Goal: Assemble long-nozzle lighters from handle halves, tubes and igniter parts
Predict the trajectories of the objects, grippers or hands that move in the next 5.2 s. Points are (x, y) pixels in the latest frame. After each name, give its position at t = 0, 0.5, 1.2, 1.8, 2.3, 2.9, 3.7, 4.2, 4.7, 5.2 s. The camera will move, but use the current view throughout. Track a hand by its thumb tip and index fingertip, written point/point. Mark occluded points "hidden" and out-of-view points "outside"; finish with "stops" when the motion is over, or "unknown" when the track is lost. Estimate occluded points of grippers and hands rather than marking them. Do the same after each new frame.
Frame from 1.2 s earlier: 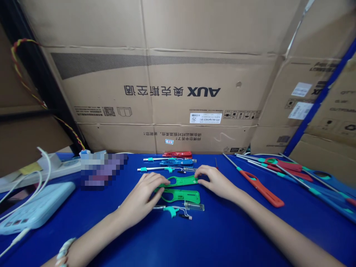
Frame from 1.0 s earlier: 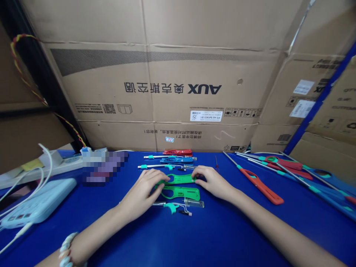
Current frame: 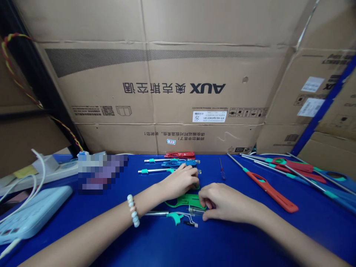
clear gas tank: (198, 211) (198, 210) (198, 210) (196, 187) (198, 197) (204, 205) (194, 198) (190, 198) stops
left hand: (194, 184)/(196, 188) (197, 185)/(195, 186) (187, 179)/(188, 184) (185, 185)/(179, 183) (189, 197)/(182, 191) (193, 199)/(191, 209) (187, 195)/(182, 207) (185, 193)/(183, 206) (184, 193)/(183, 206) (183, 195)/(182, 206)
right hand: (205, 221)/(208, 210) (206, 216)/(207, 210) (204, 218)/(206, 212) (196, 193)/(199, 192) (186, 202)/(188, 201) (190, 200)/(190, 204) (190, 198)/(193, 205) (192, 198)/(190, 204) (191, 198)/(191, 205) (191, 198)/(192, 207)

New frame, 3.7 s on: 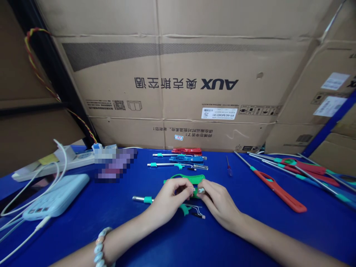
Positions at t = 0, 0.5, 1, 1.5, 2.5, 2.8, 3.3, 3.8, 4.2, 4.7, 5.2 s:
clear gas tank: (202, 191) (199, 191) (198, 191) (198, 191) (199, 197) (198, 196) (202, 181) (206, 179) (209, 176) (208, 179) (201, 186)
metal nozzle tube with teal collar and wired igniter: (150, 200) (150, 200) (150, 200) (150, 200) (150, 200) (150, 200) (150, 200) (150, 200) (157, 201) (152, 199) (151, 199)
left hand: (196, 188)/(191, 199) (195, 186)/(193, 198) (193, 187)/(192, 199) (193, 188)/(191, 199) (193, 195)/(191, 206) (194, 193)/(191, 204) (183, 174)/(185, 177) (196, 197)/(195, 201) (201, 203)/(197, 204) (190, 200)/(188, 205) (192, 192)/(193, 197)
right hand: (198, 191)/(201, 198) (201, 192)/(198, 197) (200, 191)/(199, 198) (200, 191)/(201, 200) (199, 196)/(202, 205) (199, 195)/(201, 203) (204, 182)/(201, 187) (204, 180)/(204, 180) (208, 177)/(207, 178) (205, 181)/(205, 182) (201, 189)/(200, 190)

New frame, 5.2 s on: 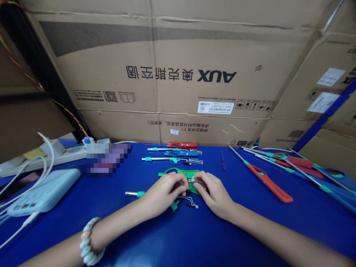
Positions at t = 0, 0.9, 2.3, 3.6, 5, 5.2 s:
clear gas tank: (195, 180) (193, 187) (193, 188) (192, 192) stops
metal nozzle tube with teal collar and wired igniter: (142, 194) (137, 195) (139, 194) (138, 195) (132, 196) (156, 197)
left hand: (186, 186)/(187, 191) (183, 182)/(184, 188) (185, 185)/(183, 193) (184, 188)/(182, 196) (181, 186)/(182, 186) (166, 184)/(169, 186)
right hand: (195, 183)/(194, 183) (191, 191)/(191, 190) (191, 191)/(191, 190) (189, 193)/(190, 197) (189, 195)/(191, 197) (191, 197)/(190, 192)

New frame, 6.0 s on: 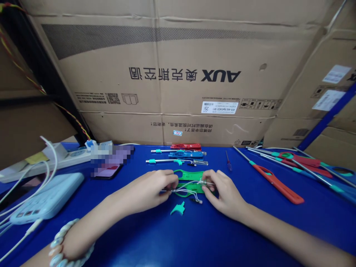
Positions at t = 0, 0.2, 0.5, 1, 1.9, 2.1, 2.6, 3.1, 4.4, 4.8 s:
green handle half (base): (189, 188) (189, 188) (189, 188) (189, 188) (187, 190) (187, 190) (187, 191) (187, 191) (188, 192) (188, 196)
clear gas tank: (207, 183) (207, 179) (202, 182) (199, 186) (198, 187) (198, 187) (198, 188) hidden hidden hidden
metal nozzle tube with teal collar and wired igniter: (165, 191) (165, 182) (166, 183) (169, 184) (169, 187) (169, 187) (142, 187) (143, 185) (149, 186) (143, 193)
left hand: (166, 190)/(172, 193) (168, 182)/(173, 185) (168, 182)/(172, 184) (165, 182)/(169, 185) (166, 186)/(170, 190) (167, 184)/(169, 191) (171, 187)/(169, 194) (172, 188)/(171, 192) (179, 190)/(186, 190) (180, 191)/(188, 196)
right hand: (205, 186)/(202, 184) (204, 180)/(204, 179) (202, 183)/(198, 182) (199, 186)/(196, 185) (202, 187)/(199, 190) (201, 186)/(199, 190) (201, 186)/(202, 191) (199, 188)/(191, 186) (199, 188)/(192, 187) (204, 190)/(193, 190)

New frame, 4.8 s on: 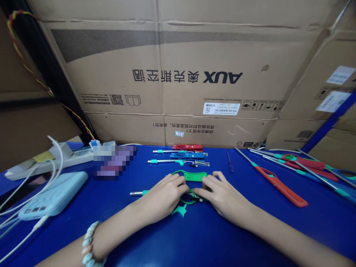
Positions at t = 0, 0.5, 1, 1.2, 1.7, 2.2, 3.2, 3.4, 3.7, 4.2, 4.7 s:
metal nozzle tube with teal collar and wired igniter: (145, 193) (174, 192) (175, 193) (176, 193) (177, 193) (168, 193) (148, 193) stops
teal plastic trigger: (180, 211) (180, 211) (180, 211) (180, 211) (180, 211) (180, 211) (186, 195) (188, 194) stops
left hand: (181, 192)/(189, 197) (171, 188)/(175, 193) (172, 190)/(173, 197) (174, 189)/(174, 196) (174, 188)/(173, 197) (179, 218)/(188, 209) (186, 192)/(192, 195) (188, 193)/(194, 195) (189, 193)/(195, 195) (190, 193)/(194, 196) (190, 192)/(195, 193)
right hand: (205, 191)/(194, 191) (204, 193)/(201, 195) (202, 193)/(202, 197) (202, 192)/(202, 197) (203, 193)/(202, 198) (202, 194)/(203, 198) stops

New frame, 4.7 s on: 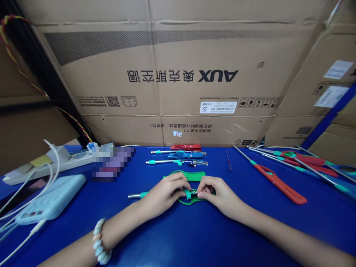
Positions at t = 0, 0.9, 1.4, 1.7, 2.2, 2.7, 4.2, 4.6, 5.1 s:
left hand: (188, 192)/(192, 193) (188, 189)/(190, 191) (183, 187)/(192, 189) (182, 187)/(191, 190) (183, 187)/(191, 191) (183, 188)/(190, 193) (189, 198)/(190, 195) (190, 197)/(191, 195) (192, 203)/(188, 202)
right hand: (198, 194)/(199, 198) (197, 195)/(200, 198) (198, 194)/(199, 196) (198, 194)/(199, 197) (198, 194)/(199, 197) (198, 194)/(199, 198) (198, 195)/(201, 199) (203, 195)/(201, 200) (210, 205)/(199, 206)

